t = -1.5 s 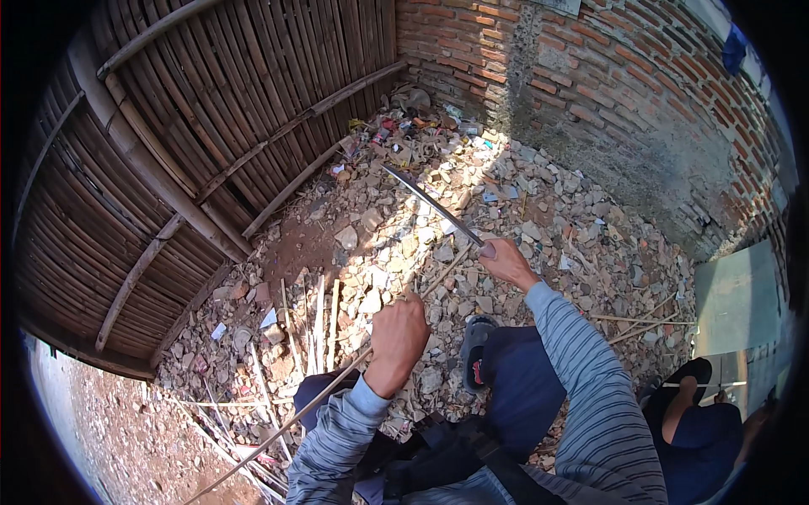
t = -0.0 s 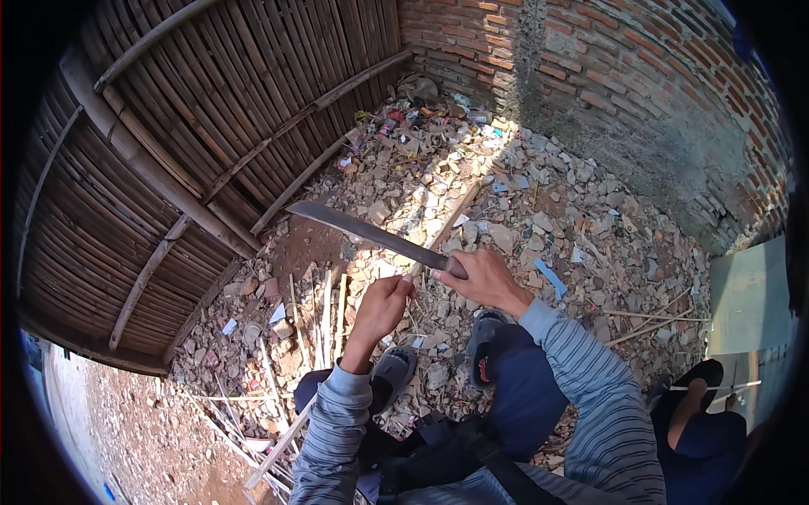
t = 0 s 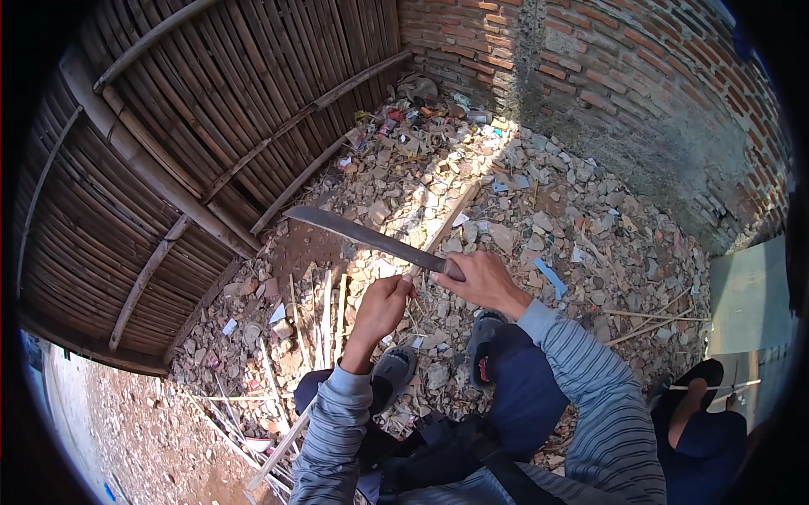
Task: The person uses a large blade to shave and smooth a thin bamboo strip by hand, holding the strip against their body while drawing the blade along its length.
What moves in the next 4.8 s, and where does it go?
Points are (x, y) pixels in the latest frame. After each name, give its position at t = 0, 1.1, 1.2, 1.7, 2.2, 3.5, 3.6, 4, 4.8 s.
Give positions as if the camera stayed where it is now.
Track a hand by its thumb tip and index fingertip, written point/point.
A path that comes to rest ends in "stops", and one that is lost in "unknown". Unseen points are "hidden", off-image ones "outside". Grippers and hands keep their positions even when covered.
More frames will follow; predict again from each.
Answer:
machete: (383, 241) (370, 244) (367, 243) (380, 224) (363, 244) (375, 225) (374, 227) (400, 203) (384, 227)
left hand: (407, 277)/(410, 298) (405, 281)/(403, 295) (402, 281)/(398, 292) stops
right hand: (437, 277)/(464, 276) (419, 286)/(442, 287) (416, 287)/(439, 291) (421, 269)/(445, 278) (415, 284)/(439, 288) (421, 276)/(445, 280) (420, 277)/(444, 281) (437, 255)/(457, 265) (437, 267)/(459, 271)

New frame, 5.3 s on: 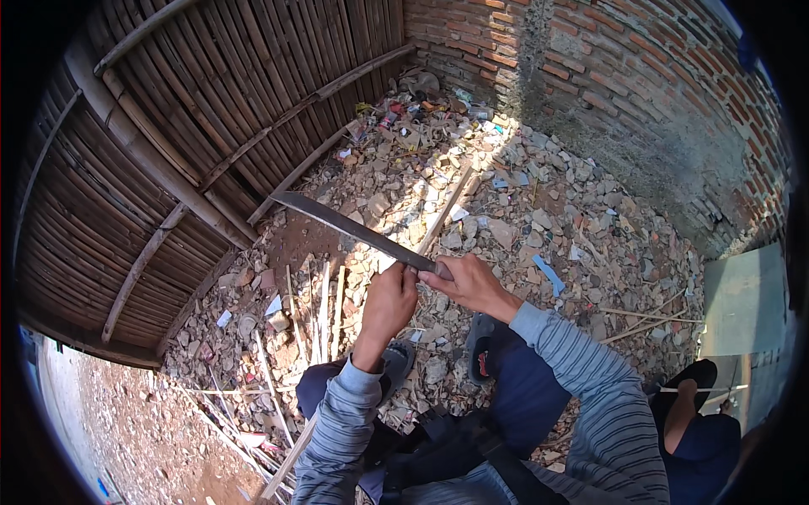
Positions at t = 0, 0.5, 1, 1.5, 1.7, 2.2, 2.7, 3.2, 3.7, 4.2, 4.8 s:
machete: (372, 237) (405, 209) (377, 233) (386, 218) (372, 237) (390, 213) (414, 182) (522, 126) (462, 146) (556, 155) (570, 187)
long thin bamboo strip: (382, 311) (382, 310) (386, 310) (387, 309) (387, 310) (388, 311) (385, 311) (255, 158) (377, 227) (442, 247) (475, 238)
left hand: (411, 267)/(408, 278) (413, 272)/(406, 277) (416, 269)/(411, 273) (416, 270)/(412, 270) (417, 271)/(413, 271) (416, 274)/(420, 281) (412, 265)/(414, 271) (267, 202)/(283, 186) (255, 275)/(261, 254) (367, 326)/(369, 307) (351, 331)/(326, 325)
right hand: (424, 276)/(447, 279) (445, 263)/(465, 260) (438, 281)/(449, 271) (446, 271)/(451, 262) (445, 278)/(448, 267) (447, 268)/(456, 260) (453, 247)/(470, 248) (504, 203)/(511, 222) (473, 228)/(480, 241) (504, 203)/(518, 210) (530, 195)/(538, 203)

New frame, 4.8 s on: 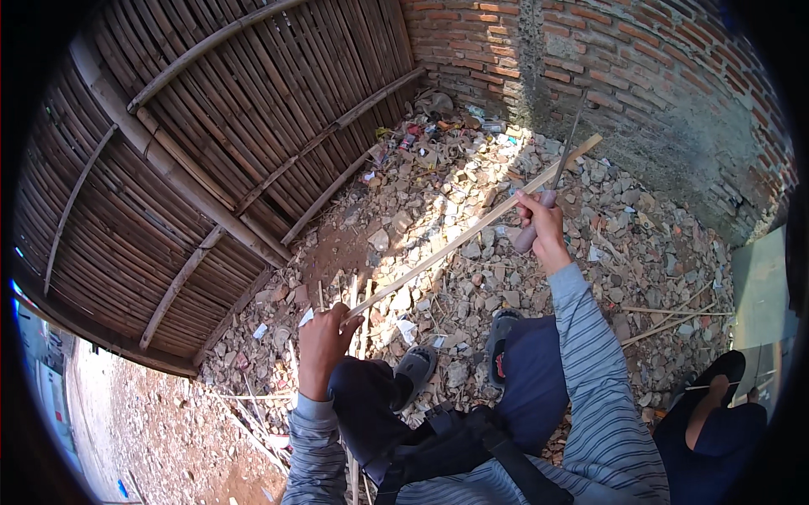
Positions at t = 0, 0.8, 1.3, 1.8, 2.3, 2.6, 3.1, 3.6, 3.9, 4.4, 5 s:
machete: (555, 181) (454, 145) (373, 251) (359, 279) (363, 274) (361, 265) (355, 283) (366, 269) stops
long thin bamboo strip: (465, 235) (405, 183) (435, 184) (425, 205) (422, 193) (419, 198) (416, 198) (418, 200) (422, 200) (425, 206) (420, 206)
left hand: (359, 321)/(339, 316) (393, 316)/(396, 327) (419, 285)/(421, 301) (450, 312)/(417, 311) (437, 299)/(411, 311) (440, 302)/(415, 313) (439, 301)/(412, 311) (436, 300)/(412, 313) (428, 293)/(415, 305) (426, 294)/(414, 300) (420, 290)/(416, 293)
right hand: (517, 193)/(527, 199) (477, 223)/(487, 227) (443, 281)/(449, 268) (440, 288)/(442, 281) (443, 285)/(444, 278) (439, 285)/(441, 279) (439, 294)/(440, 285) (444, 285)/(444, 278) stops

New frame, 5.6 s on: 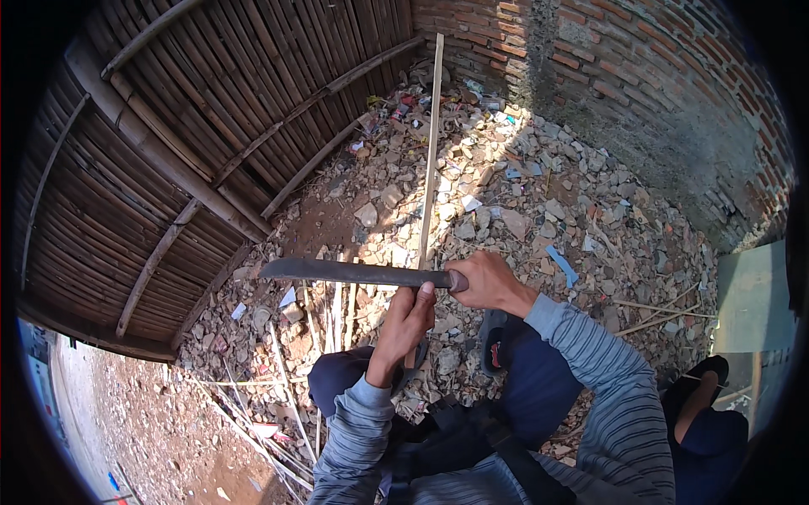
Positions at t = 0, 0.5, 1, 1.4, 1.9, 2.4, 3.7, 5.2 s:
machete: (367, 273) (361, 270) (364, 267) (360, 275) (361, 271) (361, 281) (367, 255) (422, 235)
long thin bamboo strip: (430, 192) (439, 177) (435, 179) (445, 171) (442, 177) (438, 184) (434, 186) (425, 287)
left hand: (429, 282)/(430, 301) (429, 282)/(427, 306) (427, 279)/(430, 301) (432, 285)/(431, 310) (430, 283)/(431, 306) (443, 285)/(441, 297) (451, 289)/(429, 296) (405, 327)/(395, 313)
right hand: (456, 285)/(455, 279) (457, 288)/(451, 277) (456, 284)/(453, 274) (455, 290)/(452, 281) (456, 284)/(456, 276) (454, 290)/(453, 281) (453, 282)/(455, 272) (460, 306)/(470, 301)

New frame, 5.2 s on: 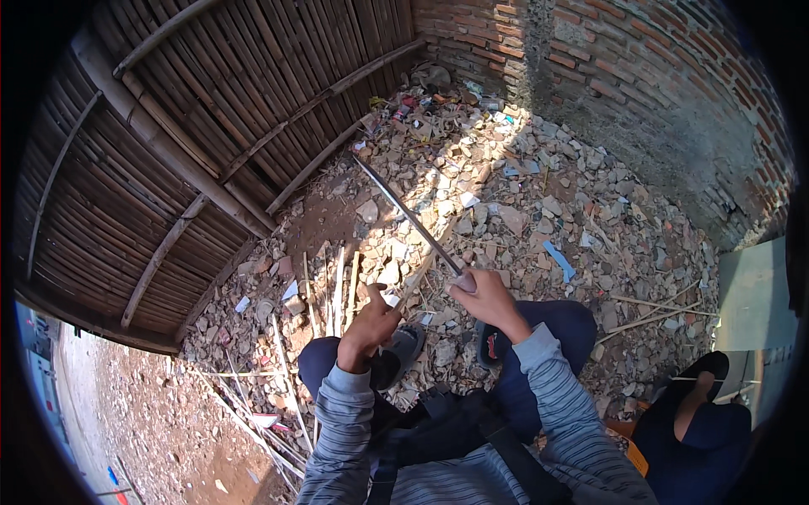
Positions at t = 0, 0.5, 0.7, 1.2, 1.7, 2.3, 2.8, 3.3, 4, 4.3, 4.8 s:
machete: (415, 222) (402, 261) (394, 266) (379, 268) (362, 283) (391, 262) (384, 293) (381, 273) stops
long thin bamboo strip: (418, 273) (387, 283) (397, 291) (397, 281) (401, 278) (407, 279) (406, 281) (409, 281) (412, 281) (408, 282) (404, 291)
left hand: (398, 310)/(389, 297) (338, 315)/(341, 308) (338, 325)/(345, 312) (319, 306)/(322, 297) (334, 301)/(330, 296) (346, 307)/(340, 307) (352, 313)/(339, 310) (354, 312)/(344, 310) (355, 312)/(346, 311) (348, 313)/(339, 314) (333, 319)/(320, 318)
right hand: (450, 289)/(461, 285) (436, 325)/(447, 321) (430, 328)/(441, 319) (410, 334)/(415, 333) (406, 337)/(417, 335) (422, 329)/(430, 331) (412, 339)/(419, 339) (413, 336)/(421, 337) stops

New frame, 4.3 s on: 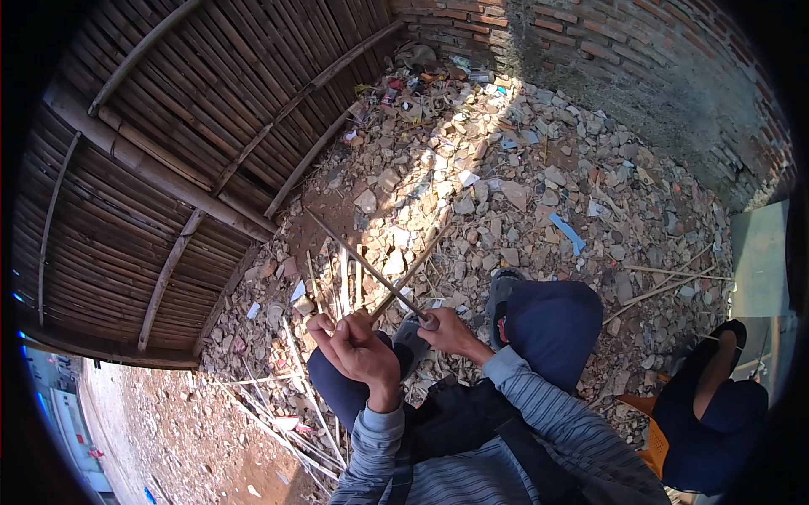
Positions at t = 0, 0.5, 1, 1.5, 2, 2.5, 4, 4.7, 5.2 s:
machete: (372, 269) (378, 269) (369, 275) (372, 263) (345, 273) (359, 263) (344, 264) (365, 261) (378, 257)
long thin bamboo strip: (399, 283) (396, 293) (392, 313) (395, 303) (396, 305) (395, 302) (404, 304) (402, 300) (396, 303)
left hand: (341, 322)/(332, 324) (325, 331)/(312, 331) (319, 328)/(308, 327) (264, 340)/(312, 311) (268, 366)/(333, 342) (286, 320)/(335, 344) (309, 346)/(342, 355) (314, 333)/(340, 353) (318, 319)/(352, 317)
right hand: (418, 330)/(430, 330) (422, 328)/(429, 326) (418, 334)/(431, 331) (420, 310)/(425, 340) (405, 325)/(415, 351) (405, 311)/(418, 343) (408, 350)/(422, 344) (413, 345)/(424, 342) (419, 335)/(432, 335)

